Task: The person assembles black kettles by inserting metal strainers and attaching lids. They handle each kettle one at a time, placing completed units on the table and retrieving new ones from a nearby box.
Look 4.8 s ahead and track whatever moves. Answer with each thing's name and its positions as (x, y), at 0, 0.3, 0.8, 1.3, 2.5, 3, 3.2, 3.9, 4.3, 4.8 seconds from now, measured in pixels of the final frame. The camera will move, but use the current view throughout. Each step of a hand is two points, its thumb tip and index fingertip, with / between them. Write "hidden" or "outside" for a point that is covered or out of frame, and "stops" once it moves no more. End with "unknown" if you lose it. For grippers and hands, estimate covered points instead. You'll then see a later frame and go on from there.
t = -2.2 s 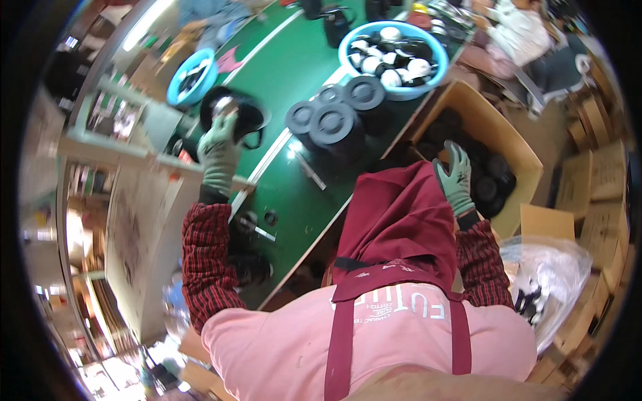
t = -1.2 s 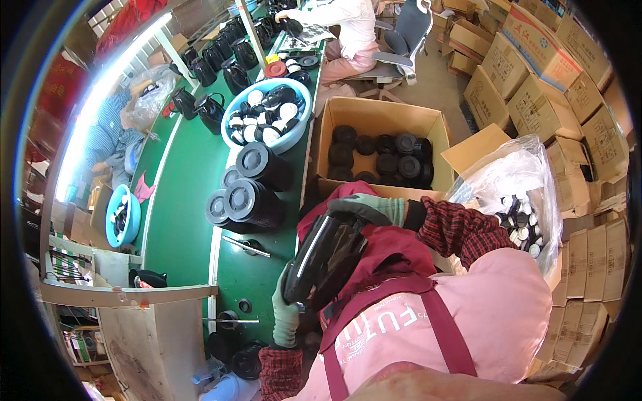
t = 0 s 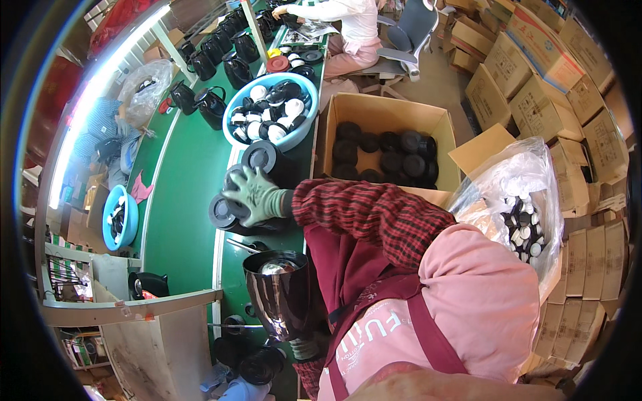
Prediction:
black kettle: (282, 296) (286, 281) (301, 270) (312, 272) (310, 266) (310, 258) (315, 254) (318, 261) (320, 260) (326, 258)
round black base cap: (242, 193) (291, 234) (321, 226) (330, 222) (329, 224) (332, 205) (336, 200) (342, 221) (346, 221) (353, 217)
left hand: (298, 306)/(285, 292) (294, 298)/(284, 283) (298, 305)/(291, 292) (297, 305)/(293, 294) (309, 300)/(299, 284) (313, 300)/(302, 279) (309, 294)/(303, 274) (297, 270)/(285, 254) (307, 269)/(287, 248) (300, 273)/(284, 250)
right hand: (246, 225)/(224, 191) (302, 266)/(269, 221) (333, 260)/(304, 212) (332, 245)/(311, 204) (337, 254)/(313, 208) (339, 223)/(313, 191) (332, 208)/(313, 187) (342, 215)/(321, 202) (343, 233)/(323, 207) (342, 212)/(320, 203)

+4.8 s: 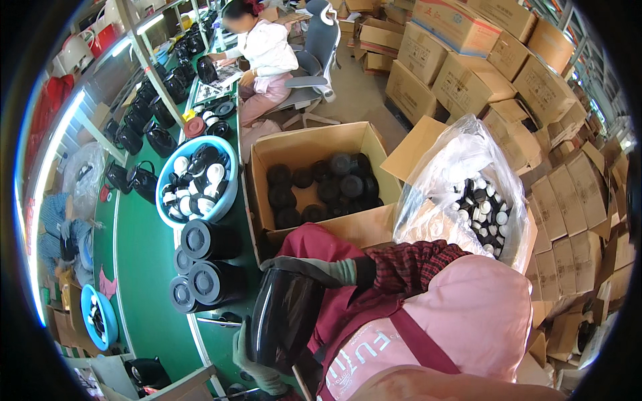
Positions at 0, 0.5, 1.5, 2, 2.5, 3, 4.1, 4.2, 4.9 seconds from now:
black kettle: (287, 317) (295, 317) (304, 278) (312, 278) (327, 291) (320, 290) (312, 259) (313, 257) (319, 290)
round black base cap: (298, 272) (311, 280) hidden hidden hidden hidden (303, 221) (295, 227) (300, 281)
metal T-handle wrench: (221, 322) (221, 322) (221, 322) (221, 322) (221, 322) (221, 322) (221, 322) (221, 322) (236, 322)
left hand: (268, 336)/(247, 320) (279, 334)/(255, 316) (294, 314)/(247, 284) (330, 307)/(297, 298) (342, 315)/(311, 311) (333, 312)/(290, 305) (333, 323)/(314, 313) (337, 327)/(322, 314) (238, 337)/(226, 327)
right hand: (285, 271)/(263, 267) (295, 276)/(271, 264) (327, 240)/(302, 250) (317, 289)/(297, 263) (331, 256)/(304, 280) (328, 269)/(308, 276) (301, 225)/(285, 226) (296, 229)/(278, 222) (298, 288)/(285, 277)

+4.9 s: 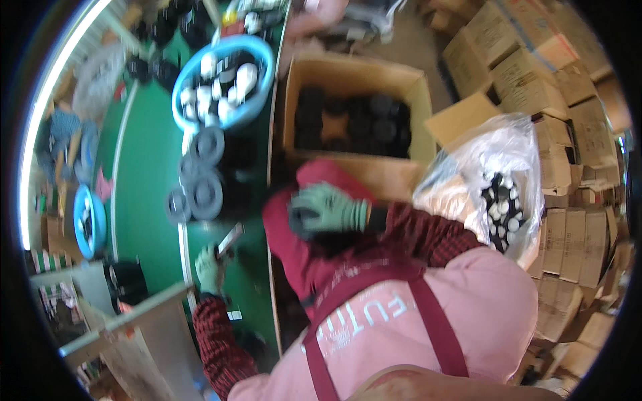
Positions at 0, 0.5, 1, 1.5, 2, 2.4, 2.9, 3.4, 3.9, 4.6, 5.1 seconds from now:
black kettle: (323, 229) (320, 230) (320, 230) (320, 230) (318, 228) (319, 239) (319, 239) (319, 239) (319, 239) (249, 285) (218, 271)
round black base cap: (309, 217) (311, 219) (311, 219) (311, 219) (317, 218) (307, 229) (307, 229) (307, 229) (307, 229) (221, 308) hidden
metal T-handle wrench: (228, 243) (294, 203) (298, 196) (306, 199) (313, 218) (287, 225) (279, 240) (288, 235) (300, 206) (232, 234) (231, 231)
left hand: (226, 258)/(216, 245) (295, 216)/(286, 190) (301, 216)/(282, 199) (303, 221)/(290, 205) (273, 179)/(263, 165) (268, 221)/(264, 224) (280, 231)/(277, 232) (278, 245)/(274, 230) (292, 230)/(279, 206) (237, 306)/(233, 297) (221, 281)/(215, 276)
right hand: (304, 223)/(294, 207) (321, 156)/(295, 166) (304, 152)/(291, 161) (300, 151)/(303, 175) (298, 206)/(286, 208) (263, 216)/(258, 216) (253, 232)/(249, 230) (270, 225)/(279, 214) (311, 198)/(309, 185) (246, 232)/(242, 220) (249, 267)/(234, 260)

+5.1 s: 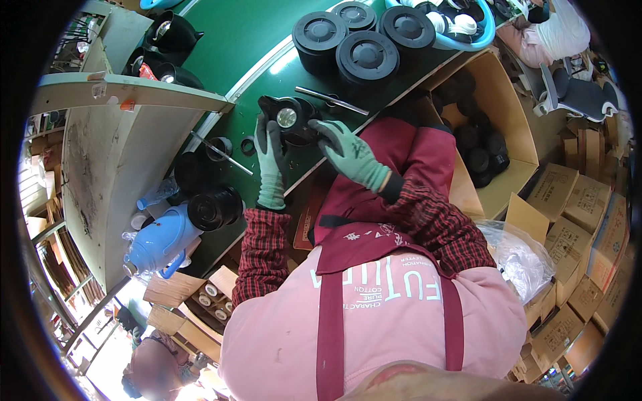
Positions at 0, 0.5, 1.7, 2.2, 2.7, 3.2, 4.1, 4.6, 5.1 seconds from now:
black and white stopper lid: hidden hidden (285, 117) (300, 118) (301, 124) (292, 110) (297, 115) (296, 119) (299, 126)
left hand: (273, 130)/(266, 119) (281, 134)/(269, 119) (289, 126)/(269, 91) (292, 131)/(286, 92) (287, 141)/(308, 81) (282, 133)/(284, 83) (298, 128)/(275, 89) (285, 136)/(285, 93) (266, 143)/(300, 106)
right hand: (322, 145)/(314, 126) (436, 21)/(444, 13) (292, 154)/(310, 120) (299, 143)/(312, 123) (297, 144)/(309, 122) (297, 144)/(308, 121) stops

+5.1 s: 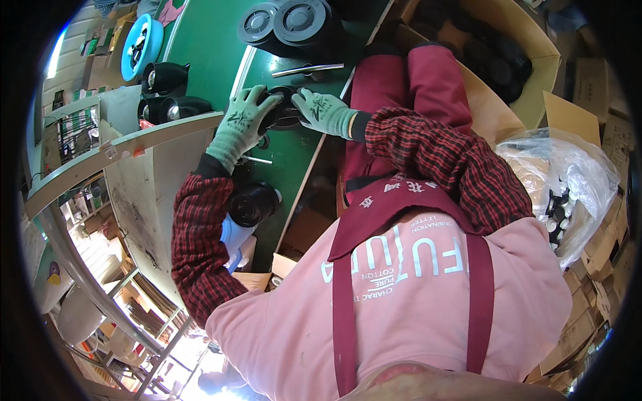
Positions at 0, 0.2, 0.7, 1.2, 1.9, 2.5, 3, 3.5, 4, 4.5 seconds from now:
black kettle: (284, 108) (278, 107) (286, 123) (213, 93) (213, 20) stops
black kettle: (188, 108) (188, 108) (188, 108) (188, 108) (180, 119) (225, 104) (342, 108) (369, 140) (325, 161) (297, 142)
black and white stopper lid: (273, 105) (268, 106) (279, 125) (193, 96) (191, 16) stops
left hand: (266, 132)/(276, 89) (272, 128)/(259, 90) (271, 145)/(272, 105) (209, 108)/(187, 78) (188, 93)/(179, 101) (229, 139)/(230, 126) (307, 165)/(289, 123) (327, 148)/(337, 127) (324, 153)/(318, 136) (314, 140)/(305, 125)
right hand: (300, 122)/(296, 100) (299, 120)/(297, 104) (297, 112)/(279, 98) (339, 123)/(329, 108) (370, 122)/(362, 112) (332, 136)/(306, 103) (374, 109)/(374, 83) (411, 120)/(399, 104) (328, 58)/(330, 36) (290, 56)/(266, 22)

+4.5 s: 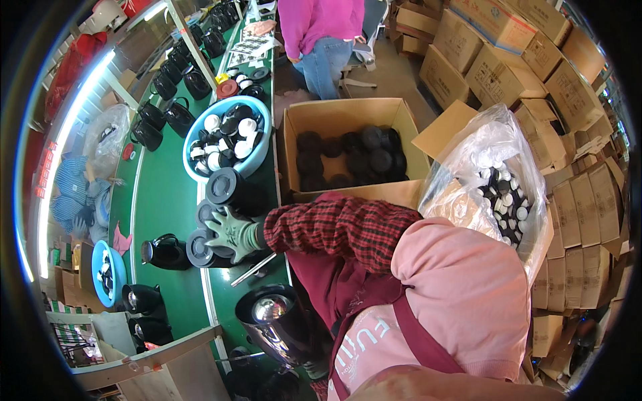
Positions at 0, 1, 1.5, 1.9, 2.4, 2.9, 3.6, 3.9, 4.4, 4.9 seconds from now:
black kettle: (280, 326) (290, 299) (296, 294) (298, 290) (308, 276) (322, 285) (315, 258) (332, 248) (345, 263) (336, 258)
round black base cap: (223, 238) (306, 246) (319, 241) (320, 235) (322, 222) (344, 237) hidden hidden hidden hidden
left hand: (292, 318)/(278, 310) (290, 313)/(274, 304) (277, 303)/(259, 293) (283, 301)/(261, 288) (289, 312)/(266, 300) (297, 305)/(276, 283) (298, 286)/(263, 254) (358, 273)/(323, 260) (368, 279)/(339, 276) (323, 279)/(298, 245)
right hand: (236, 265)/(205, 243) (296, 250)/(275, 241) (317, 251)/(290, 228) (308, 238)/(283, 226) (318, 222)/(298, 228) (319, 230)/(303, 240) (328, 228)/(310, 224) (342, 251)/(319, 234) (350, 261)/(337, 248) (348, 236)/(331, 216)

